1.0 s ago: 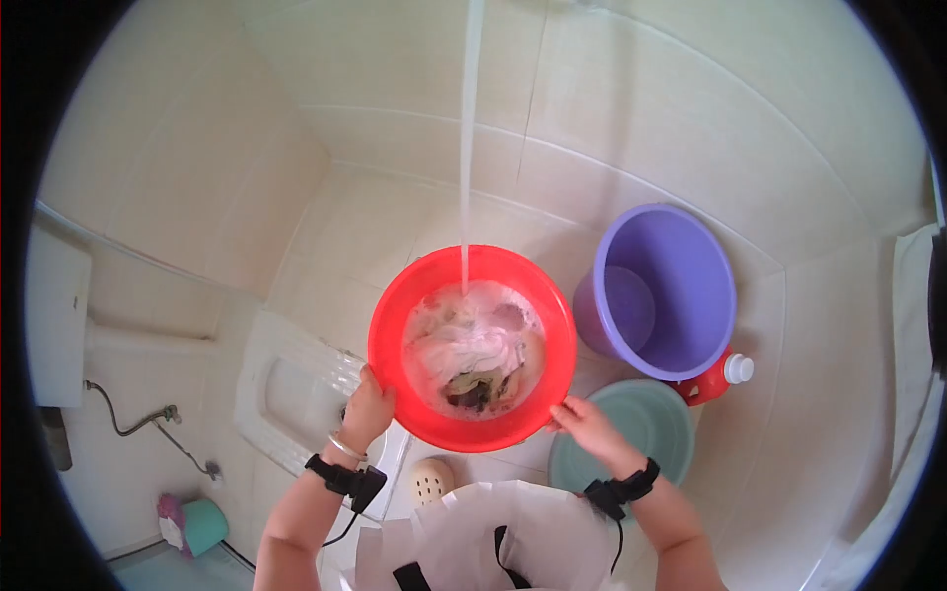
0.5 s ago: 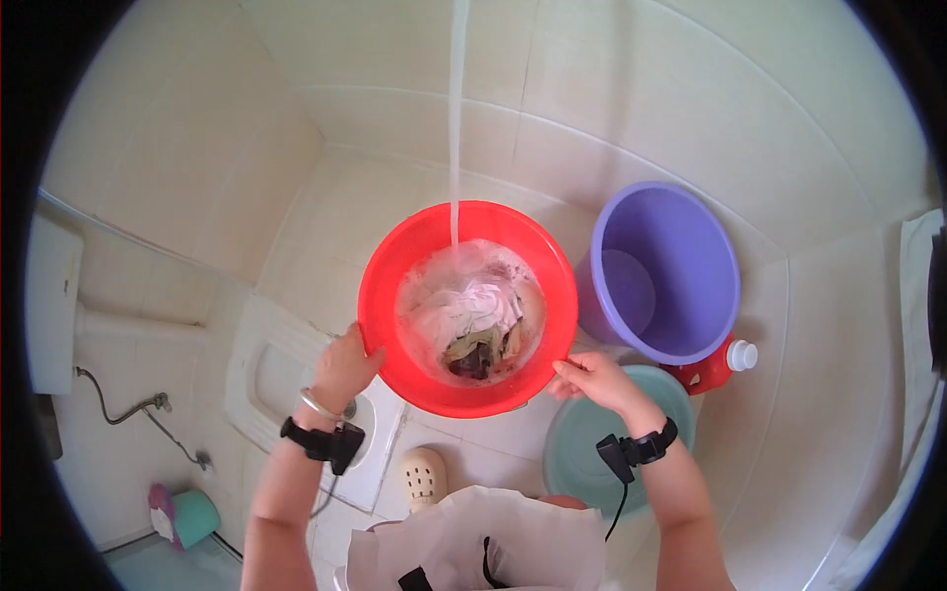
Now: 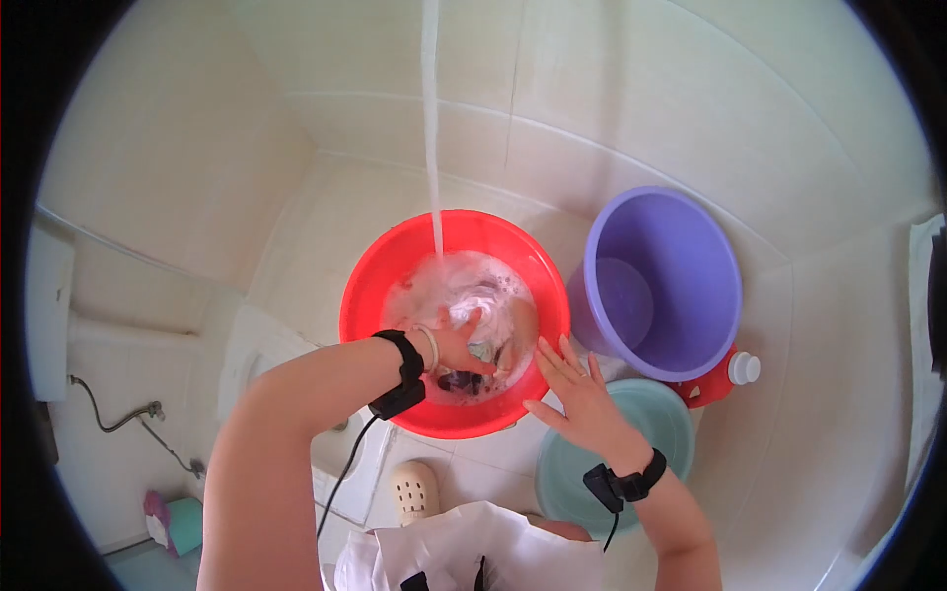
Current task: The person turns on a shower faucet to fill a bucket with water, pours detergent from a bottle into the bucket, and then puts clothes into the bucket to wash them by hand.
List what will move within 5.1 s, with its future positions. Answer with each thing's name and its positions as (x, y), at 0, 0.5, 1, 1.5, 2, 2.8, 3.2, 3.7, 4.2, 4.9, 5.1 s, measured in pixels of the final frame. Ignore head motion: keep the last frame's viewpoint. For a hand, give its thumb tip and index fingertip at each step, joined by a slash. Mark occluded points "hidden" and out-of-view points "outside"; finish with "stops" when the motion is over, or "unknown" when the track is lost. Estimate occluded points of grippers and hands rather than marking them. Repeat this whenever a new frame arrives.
red plastic basin: (454, 324) (454, 324) (454, 324) (454, 324) (454, 321) (454, 370) (456, 386) stops
bundle of wet clothes: (471, 328) (471, 329) (465, 335) (465, 335) (476, 330) (465, 364) (470, 370) (473, 386) (465, 393) (461, 375) (462, 381)
left hand: (487, 373)/(470, 308) (465, 340)/(474, 314) unknown
right hand: (531, 401)/(543, 349) (536, 410)/(541, 347) (540, 405)/(535, 349) (550, 401)/(533, 361) (543, 360)/(569, 306) (550, 397)/(565, 337) (549, 413)/(564, 355) (541, 402)/(557, 348) (547, 408)/(558, 352) (527, 410)/(519, 354) (521, 413)/(513, 358)

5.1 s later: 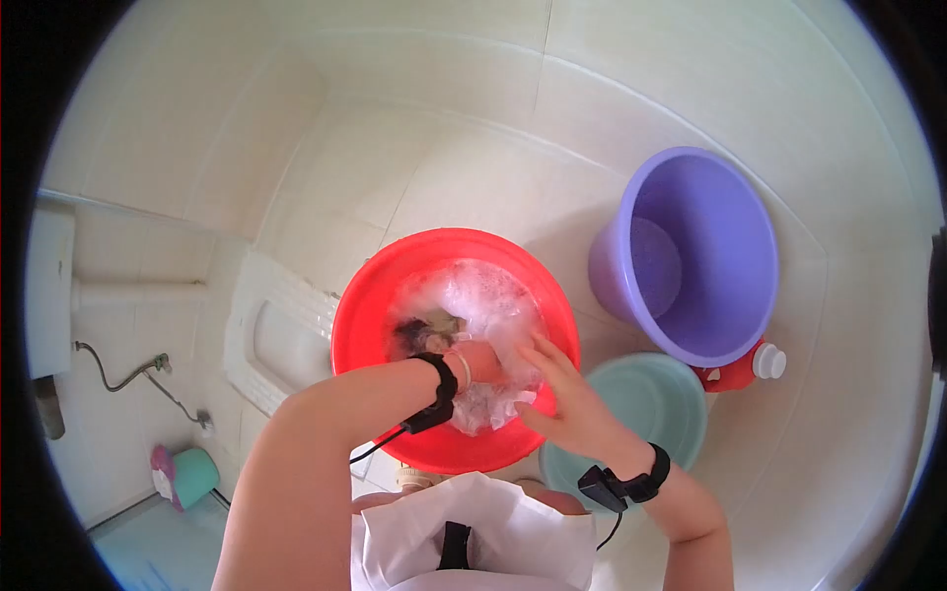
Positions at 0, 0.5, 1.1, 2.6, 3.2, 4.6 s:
bundle of wet clothes: (468, 343) (472, 355) (458, 365) (402, 372) (464, 333) (465, 334)
left hand: (509, 388)/(504, 351) (446, 402)/(446, 380) (402, 393)/(413, 364) (350, 392)/(365, 359) (512, 395)/(487, 333) (481, 363)/(479, 305)
right hand: (525, 405)/(522, 341) (525, 357)/(522, 332) (506, 383)/(508, 351) (484, 444)/(493, 403) (541, 441)/(559, 403) (488, 437)/(506, 381)

